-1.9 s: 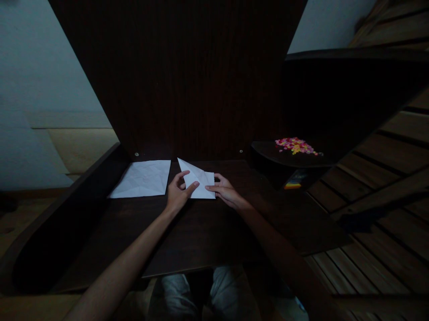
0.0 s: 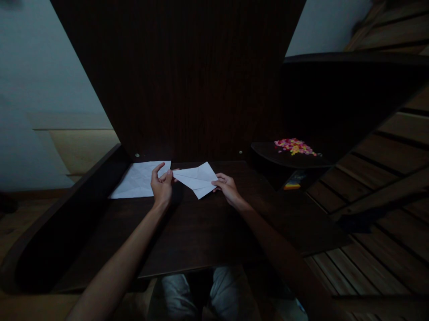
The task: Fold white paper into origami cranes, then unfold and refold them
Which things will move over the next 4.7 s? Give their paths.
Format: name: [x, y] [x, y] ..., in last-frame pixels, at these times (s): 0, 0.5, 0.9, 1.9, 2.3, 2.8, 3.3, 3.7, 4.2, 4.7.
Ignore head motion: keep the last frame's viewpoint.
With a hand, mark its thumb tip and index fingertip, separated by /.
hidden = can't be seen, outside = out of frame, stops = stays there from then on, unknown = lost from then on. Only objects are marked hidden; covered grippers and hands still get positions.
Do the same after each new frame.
folded white origami paper: [198, 179] [197, 180] [198, 180] [210, 176] [213, 176] [212, 175] [206, 188] [204, 190] [202, 185] [202, 180]
left hand: [174, 170]/[165, 164] [190, 175]/[187, 181] [190, 175]/[189, 182] [193, 180]/[190, 175] [191, 179]/[190, 177] [192, 180]/[189, 175] [203, 194]/[204, 190] [204, 198]/[204, 194] [202, 193]/[202, 188] [193, 181]/[189, 172]
right hand: [211, 182]/[212, 180] [211, 179]/[212, 179] [212, 178]/[212, 180] [225, 170]/[227, 169] [226, 169]/[228, 170] [227, 169]/[229, 168] [217, 175]/[219, 173] [217, 173]/[218, 173] [217, 174]/[216, 174] [209, 186]/[205, 186]

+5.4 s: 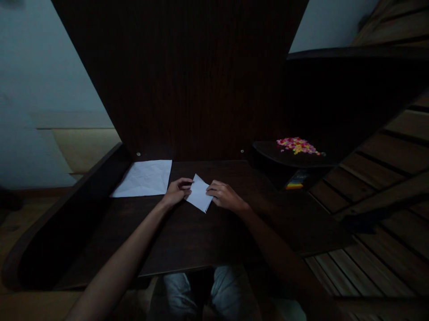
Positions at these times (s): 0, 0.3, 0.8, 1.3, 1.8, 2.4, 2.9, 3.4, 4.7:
left hand: [192, 192]/[193, 182] [192, 193]/[198, 191] [199, 205]/[199, 190] [199, 202]/[199, 193] [200, 206]/[200, 189] [194, 195]/[200, 187] [196, 186]/[195, 179] [193, 185]/[193, 176] [196, 189]/[201, 184]
right hand: [211, 195]/[205, 197] [214, 198]/[207, 197] [214, 201]/[209, 196] [213, 199]/[209, 195] [211, 191]/[208, 192] [211, 194]/[204, 188] [208, 182]/[206, 184] [208, 186]/[201, 178] [203, 190]/[200, 183]

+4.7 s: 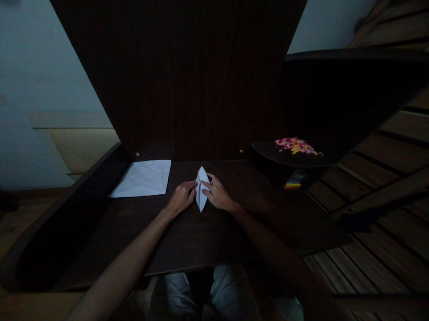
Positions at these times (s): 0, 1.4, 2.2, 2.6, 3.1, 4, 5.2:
left hand: [195, 189]/[200, 184] [203, 197]/[205, 188] [204, 207]/[204, 187] [205, 210]/[205, 187] [194, 202]/[201, 185] [184, 187]/[183, 178] [190, 190]/[190, 182]
right hand: [202, 190]/[199, 183] [206, 192]/[202, 189] [204, 184]/[199, 178] [202, 180]/[199, 175] [206, 176]/[202, 173] [213, 180]/[214, 180] [218, 177]/[222, 174]

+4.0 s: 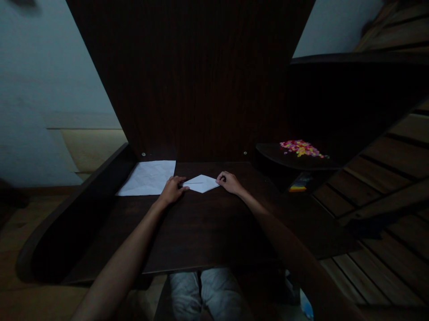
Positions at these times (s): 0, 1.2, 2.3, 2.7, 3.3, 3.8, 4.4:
folded white origami paper: [201, 184] [205, 184] [200, 177] [199, 175] [191, 177] [191, 177] [202, 186]
left hand: [188, 187]/[187, 179] [194, 190]/[194, 183] [183, 170]/[180, 173] [186, 172]/[182, 171] [196, 177]/[192, 176] [196, 178]/[194, 177] [207, 188]/[204, 187]
right hand: [217, 181]/[217, 182] [222, 178]/[226, 175] [218, 183]/[221, 179] [217, 182]/[221, 178] [212, 188]/[214, 182] [214, 184]/[215, 185] [214, 183]/[213, 183]

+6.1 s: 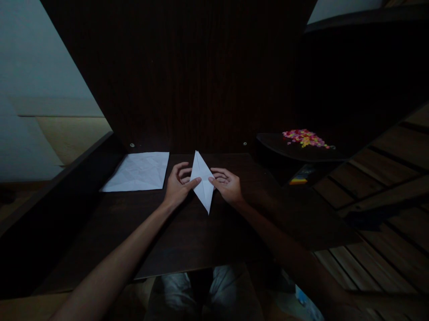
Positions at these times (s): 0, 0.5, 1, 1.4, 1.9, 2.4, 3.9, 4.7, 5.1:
left hand: [201, 180]/[189, 164] [203, 180]/[193, 173] [203, 181]/[202, 174] [205, 185]/[203, 173] [209, 189]/[206, 175] [211, 195]/[208, 177] [199, 178]/[195, 168] [205, 182]/[199, 166] [201, 177]/[204, 173]
right hand: [209, 179]/[210, 171] [208, 180]/[212, 176] [212, 178]/[211, 175] [210, 180]/[211, 172] [205, 184]/[209, 186] [212, 175]/[215, 184] [202, 187]/[207, 192] [207, 180]/[206, 183] [207, 181]/[206, 178]

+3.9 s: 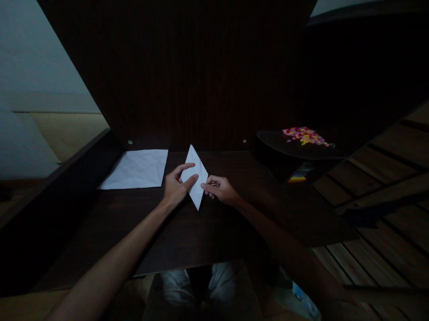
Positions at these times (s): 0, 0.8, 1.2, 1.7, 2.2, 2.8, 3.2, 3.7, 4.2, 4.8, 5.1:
folded white origami paper: [195, 177] [205, 183] [208, 182] [209, 182] [210, 189] [215, 188] [212, 190] [204, 178] [204, 177] [208, 174] [208, 174]
left hand: [198, 175]/[194, 165] [204, 179]/[198, 164] [200, 175]/[203, 171] [204, 179]/[204, 171] [211, 190]/[205, 176] [214, 198]/[207, 172] [214, 192]/[212, 187] [204, 178]/[201, 173] [203, 176]/[200, 173] [203, 179]/[203, 169] [204, 179]/[207, 174]
right hand: [202, 185]/[207, 189] [206, 178]/[205, 180] [206, 179]/[205, 176] [206, 179]/[206, 175] [204, 181]/[206, 179] [212, 172]/[215, 176] [210, 171]/[211, 177] [207, 178]/[210, 174] [208, 176]/[212, 177] stops

